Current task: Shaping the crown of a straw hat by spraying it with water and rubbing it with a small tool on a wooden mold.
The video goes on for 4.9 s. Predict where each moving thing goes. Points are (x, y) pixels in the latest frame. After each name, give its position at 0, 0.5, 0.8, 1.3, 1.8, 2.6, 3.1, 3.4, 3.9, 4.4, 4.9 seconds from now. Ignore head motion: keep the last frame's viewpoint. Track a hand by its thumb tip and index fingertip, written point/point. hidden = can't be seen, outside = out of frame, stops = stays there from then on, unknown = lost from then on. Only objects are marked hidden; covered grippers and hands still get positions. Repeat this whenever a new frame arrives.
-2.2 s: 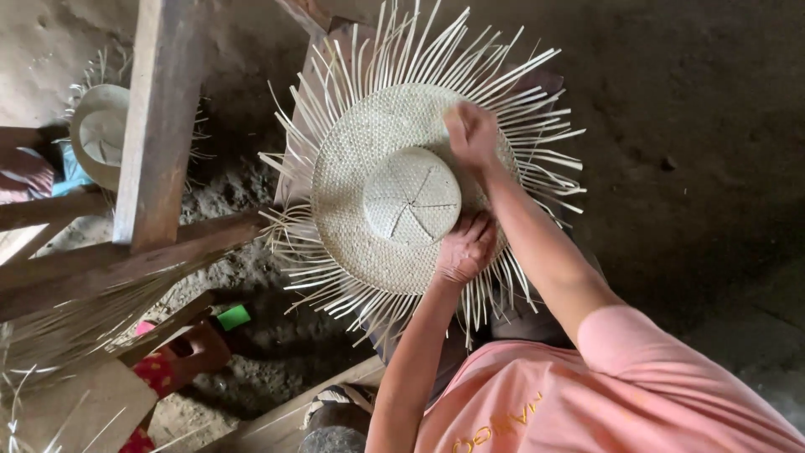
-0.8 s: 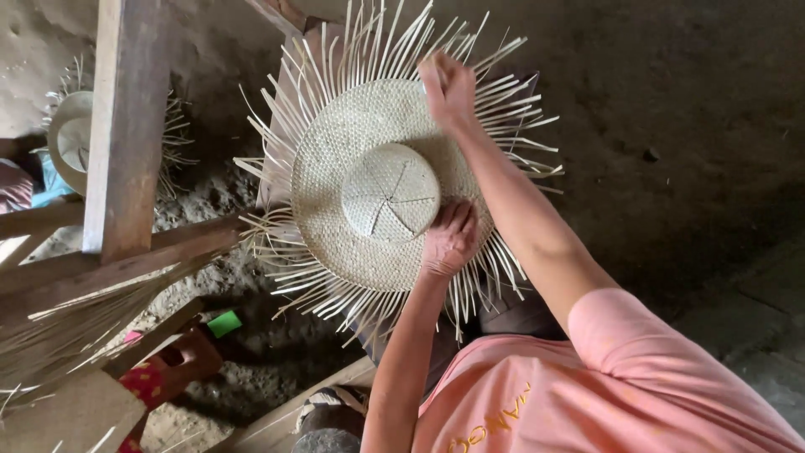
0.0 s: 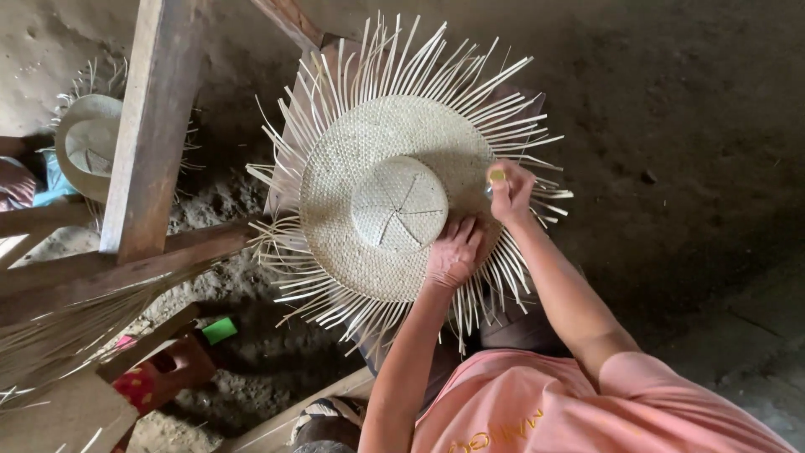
small yellow-topped rubbing tool: (496, 181) (468, 138) (436, 90) (469, 149) (434, 88) (448, 169) (416, 139) (417, 135) (432, 173) (448, 183) (457, 180)
left hand: (484, 243)/(483, 225) (482, 237)/(484, 220) (481, 231)/(484, 217) (472, 261)/(471, 257) (471, 247)/(475, 235) (474, 249)/(477, 237) (473, 244)/(476, 233) (473, 244)/(478, 233) (472, 246)/(477, 235) (473, 245)/(477, 232) (474, 243)/(477, 227)
right hand: (488, 165)/(487, 181) (462, 128)/(469, 148) (428, 93)/(439, 113) (460, 146)/(471, 162) (430, 92)/(430, 102) (433, 164)/(447, 170) (406, 142)/(421, 146) (404, 140)/(416, 142) (421, 172)/(433, 175) (438, 177)/(447, 183) (445, 166)/(450, 176)

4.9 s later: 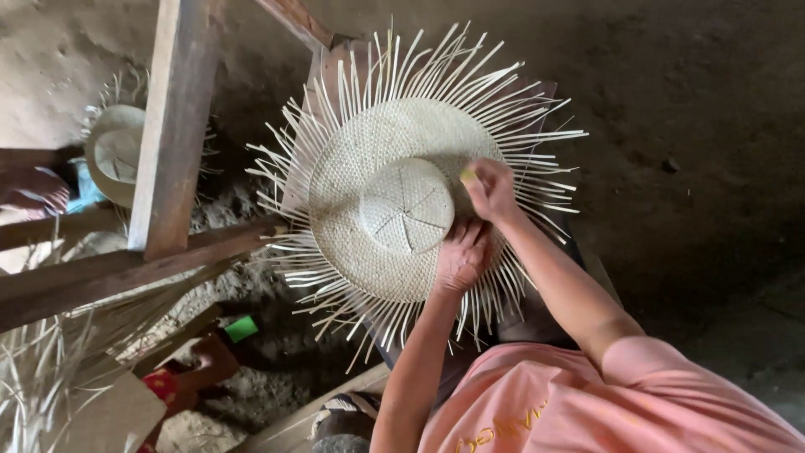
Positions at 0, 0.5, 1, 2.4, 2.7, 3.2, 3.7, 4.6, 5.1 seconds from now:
small yellow-topped rubbing tool: (469, 177) (459, 135) (452, 107) (486, 162) (419, 80) (486, 202) (453, 138) (415, 129) (451, 144)
left hand: (488, 240)/(491, 224) (487, 239)/(490, 221) (486, 238)/(491, 221) (491, 241)/(491, 225) (490, 234)/(492, 216) (488, 252)/(489, 242) (488, 249)/(492, 235) stops
right hand: (457, 164)/(463, 173) (456, 131)/(458, 149) (452, 102)/(455, 119) (482, 150)/(478, 164) (418, 77)/(423, 91) (480, 192)/(480, 204) (443, 138)/(455, 153) (403, 143)/(421, 144) (441, 145)/(449, 154)

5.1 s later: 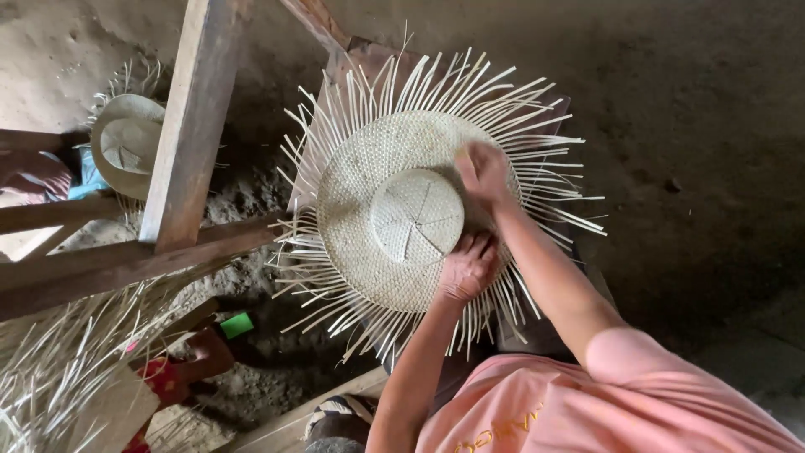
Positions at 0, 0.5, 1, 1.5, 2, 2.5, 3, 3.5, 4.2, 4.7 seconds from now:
small yellow-topped rubbing tool: (464, 155) (489, 195) (488, 190) (482, 135) (474, 96) (450, 96) (504, 212) (484, 106) (467, 164) (429, 144)
left hand: (493, 257)/(497, 243) (494, 258)/(498, 242) (496, 260)/(498, 242) (498, 256)/(502, 235) (497, 254)/(502, 232) (498, 252)/(503, 232) (494, 275)/(494, 260) (495, 265)/(501, 248) stops
right hand: (454, 155)/(461, 165) (485, 182)/(484, 193) (481, 173)/(484, 190) (477, 133)/(481, 149) (470, 100)/(478, 120) (444, 92)/(457, 106) (509, 199)/(503, 212) (482, 110)/(485, 129) (455, 158)/(461, 170) (420, 145)/(433, 149)

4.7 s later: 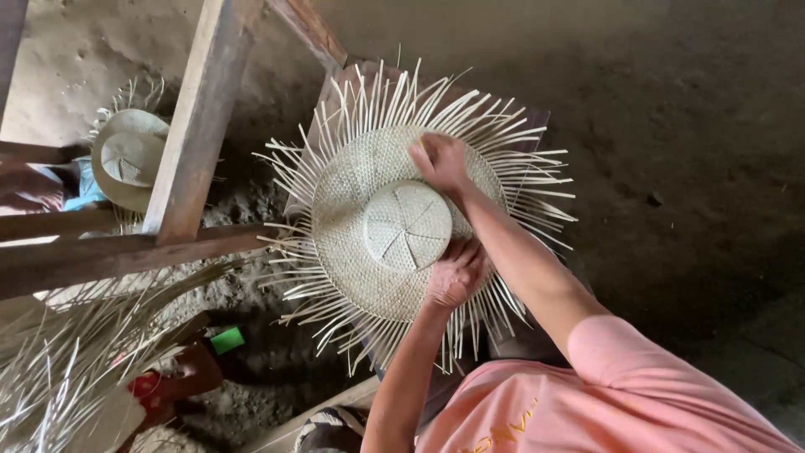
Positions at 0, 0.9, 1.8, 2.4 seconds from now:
small yellow-topped rubbing tool: (419, 146) (414, 147) (451, 154) (463, 184)
right hand: (410, 146)/(423, 151) (409, 154)/(418, 155) (445, 152)/(448, 164) (456, 169)/(464, 186)

